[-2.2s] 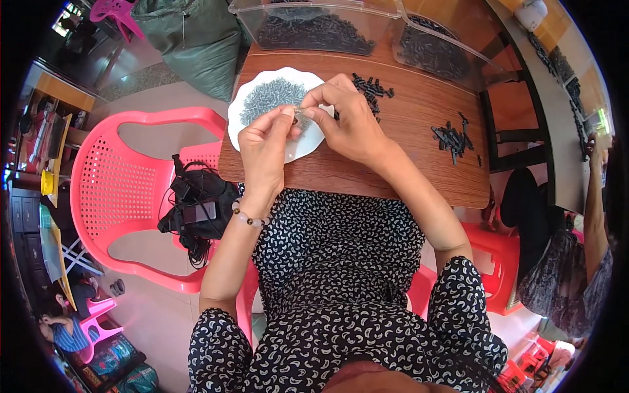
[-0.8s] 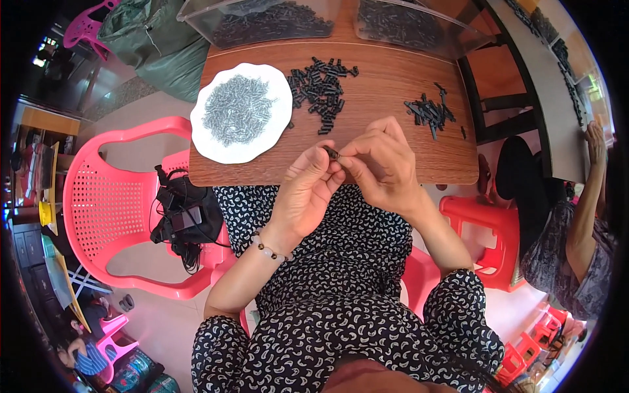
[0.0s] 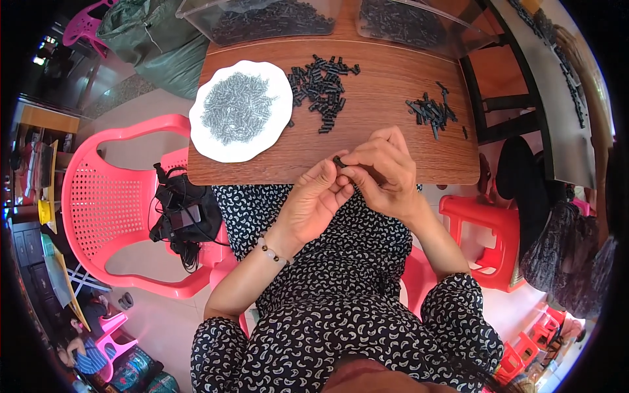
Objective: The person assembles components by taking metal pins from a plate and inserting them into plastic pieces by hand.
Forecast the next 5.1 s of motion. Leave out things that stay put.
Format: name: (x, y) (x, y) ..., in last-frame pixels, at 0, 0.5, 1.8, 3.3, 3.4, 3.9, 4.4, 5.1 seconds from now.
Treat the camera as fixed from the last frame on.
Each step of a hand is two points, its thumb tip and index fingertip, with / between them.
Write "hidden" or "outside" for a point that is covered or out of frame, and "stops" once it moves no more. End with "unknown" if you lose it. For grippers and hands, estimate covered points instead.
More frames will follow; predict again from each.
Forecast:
black plastic sleeve: (338, 161) (324, 153) (333, 166) hidden hidden (323, 154) (324, 155) (332, 153)
black plastic sleeve: hidden hidden hidden (348, 125) (348, 125) hidden hidden (399, 112)
left hand: (326, 161)/(342, 155) (315, 155)/(327, 149) (322, 166)/(335, 163) unknown
right hand: (350, 168)/(350, 160) (360, 120)/(359, 112) (335, 97)/(329, 85) (361, 131)/(361, 122) (361, 130)/(362, 121) (374, 111)/(369, 102) (354, 124)/(350, 115) (360, 160)/(357, 157)

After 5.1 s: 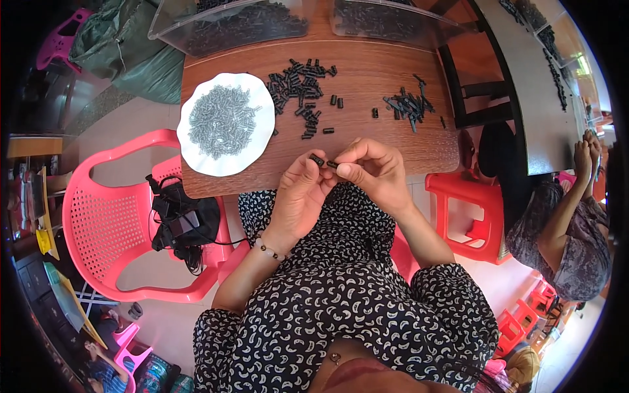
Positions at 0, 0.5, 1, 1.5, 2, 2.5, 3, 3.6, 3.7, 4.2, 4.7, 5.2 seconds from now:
black plastic sleeve: (316, 159) (324, 160) (327, 163) (332, 172) (335, 178) (336, 181) (343, 186) (341, 165) (340, 163) (331, 157) (398, 54) hidden
black plastic plunger: (332, 164) (332, 167) (335, 170) (339, 177) (342, 185) (343, 188) (345, 178) (348, 167) (348, 166) hidden hidden hidden
left hand: (309, 161)/(321, 154) (315, 163)/(327, 155) (319, 164)/(332, 159) (328, 176)/(338, 172) (331, 183)/(343, 178) (327, 185)/(342, 176) (333, 188)/(347, 184) (333, 171)/(343, 156) (332, 169)/(342, 154) (319, 161)/(330, 149) (319, 152)/(333, 138) (320, 154)/(335, 142)
right hand: (342, 167)/(339, 164) (340, 176)/(343, 170) (343, 177)/(346, 172) (343, 181)/(348, 179) (344, 191)/(348, 159) (343, 195)/(331, 167) (347, 193)/(338, 177) (351, 184)/(357, 149) (350, 183)/(359, 156) (345, 168)/(351, 160) (408, 65)/(415, 62) outside

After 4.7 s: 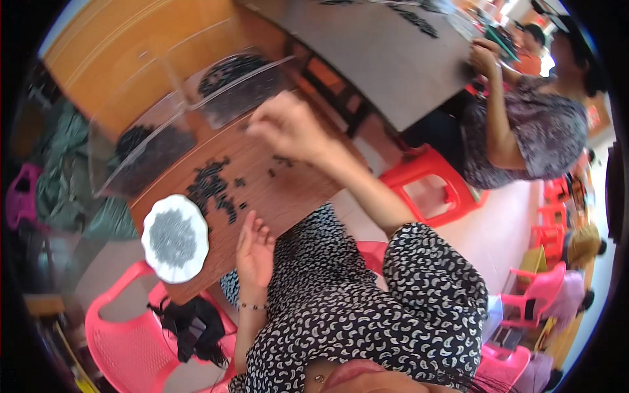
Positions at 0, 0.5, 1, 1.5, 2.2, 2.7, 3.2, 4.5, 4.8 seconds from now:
left hand: (245, 229)/(252, 212) (247, 230)/(255, 215) (250, 230)/(258, 220) (250, 232)/(257, 219) (224, 245)/(230, 236) (244, 243)/(254, 231) (248, 243)/(258, 232) (208, 254)/(215, 243) (175, 256)/(171, 247)
right hand: (256, 129)/(259, 124) (233, 56)/(237, 50) (272, 167)/(271, 159) (262, 196)/(263, 189) (213, 233)/(212, 225) (195, 218)/(190, 214) (193, 224)/(188, 221) (179, 229)/(181, 226) (180, 241)/(184, 239)

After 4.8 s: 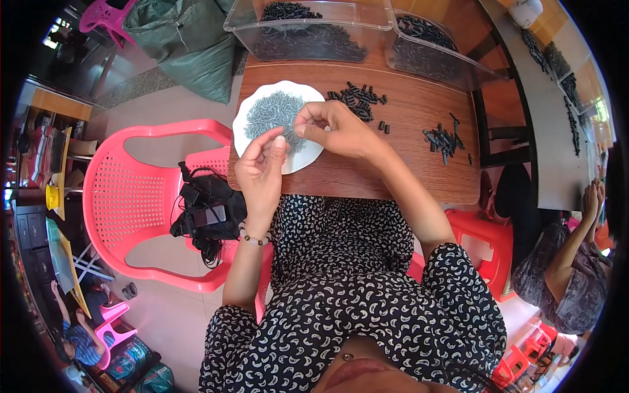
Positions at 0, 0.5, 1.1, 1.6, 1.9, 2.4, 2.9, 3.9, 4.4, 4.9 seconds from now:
black plastic sleeve: hidden hidden hidden (342, 155) (348, 159) (360, 173) (367, 178) (352, 180) (350, 183) (350, 174)
small metal spring pin: (294, 131) (294, 136) (307, 136) (350, 158) hidden hidden hidden hidden hidden hidden
black plastic plunger: hidden hidden hidden hidden hidden hidden (355, 153) (355, 153) (349, 156) (378, 159)
left hand: (283, 141)/(282, 130) (289, 134)/(290, 135) (295, 136)/(303, 133) (333, 151)/(341, 142) (340, 157)/(346, 146) (352, 170)/(364, 159) (357, 178)/(368, 175) (343, 177)/(352, 175) (342, 179)/(351, 174) (342, 173)/(351, 169)
right hand: (297, 131)/(300, 133) (299, 137)/(301, 136) (314, 138)/(317, 137) (360, 163)/(363, 156) (361, 170)/(365, 160) (373, 182)/(375, 171) (379, 187)/(383, 178) (369, 158)/(369, 149) (352, 157)/(352, 150) (378, 159)/(374, 151)

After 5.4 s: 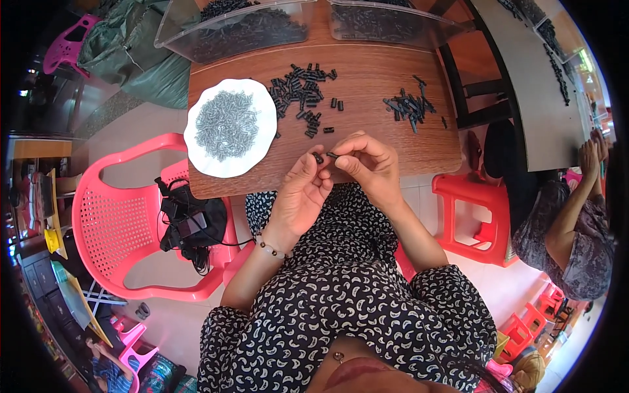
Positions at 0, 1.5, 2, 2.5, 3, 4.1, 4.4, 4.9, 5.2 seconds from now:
black plastic sleeve: (317, 157) (326, 161) (327, 164) (327, 174) (326, 182) (339, 191) (334, 183) (327, 183) (323, 183)
black plastic plunger: (332, 155) (333, 169) (333, 171) (334, 180) (333, 189) (338, 189) (340, 189) hidden hidden
left hand: (306, 158)/(317, 150) (316, 163)/(327, 152) (318, 167)/(330, 159) (325, 178)/(335, 173) (318, 185)/(332, 183) (332, 195)/(340, 192) (325, 188)/(337, 176) (329, 186)/(338, 180) (312, 181)/(326, 170)
right hand: (341, 161)/(336, 151) (337, 177)/(337, 168) (337, 179)/(339, 173) (336, 186)/(342, 182) (334, 193)/(336, 166) (340, 198)/(331, 182) (341, 198)/(328, 163) (342, 195)/(331, 170) (332, 198)/(326, 177)

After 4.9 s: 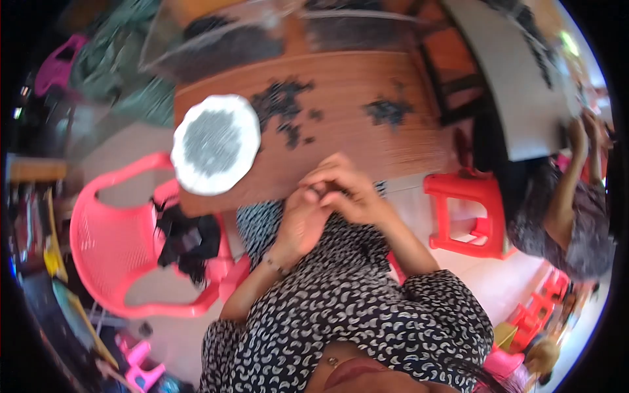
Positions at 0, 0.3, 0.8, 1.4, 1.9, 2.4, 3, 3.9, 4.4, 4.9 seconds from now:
black plastic sleeve: (305, 193) (302, 194) (303, 193) (296, 181) (304, 175) (340, 63) hidden hidden hidden hidden
black plastic sleeve: hidden hidden hidden hidden hidden hidden hidden (302, 159) (280, 169) (278, 177)
left hand: (307, 196)/(317, 190) (291, 193)/(305, 181) (292, 193)/(306, 178) (284, 179)/(298, 175) (290, 174)/(302, 168) (270, 157)/(286, 164) (273, 161)/(286, 167) (298, 169)/(294, 151) (284, 173)/(285, 159) (276, 186)/(277, 178)
right hand: (320, 204)/(307, 180) (311, 207)/(304, 187) (310, 208)/(309, 192) (305, 202)/(305, 171) (315, 184)/(316, 172) (352, 66)/(354, 59) (329, 67)/(330, 60) (312, 161)/(312, 153) (295, 167)/(293, 160) (251, 128)/(246, 126)

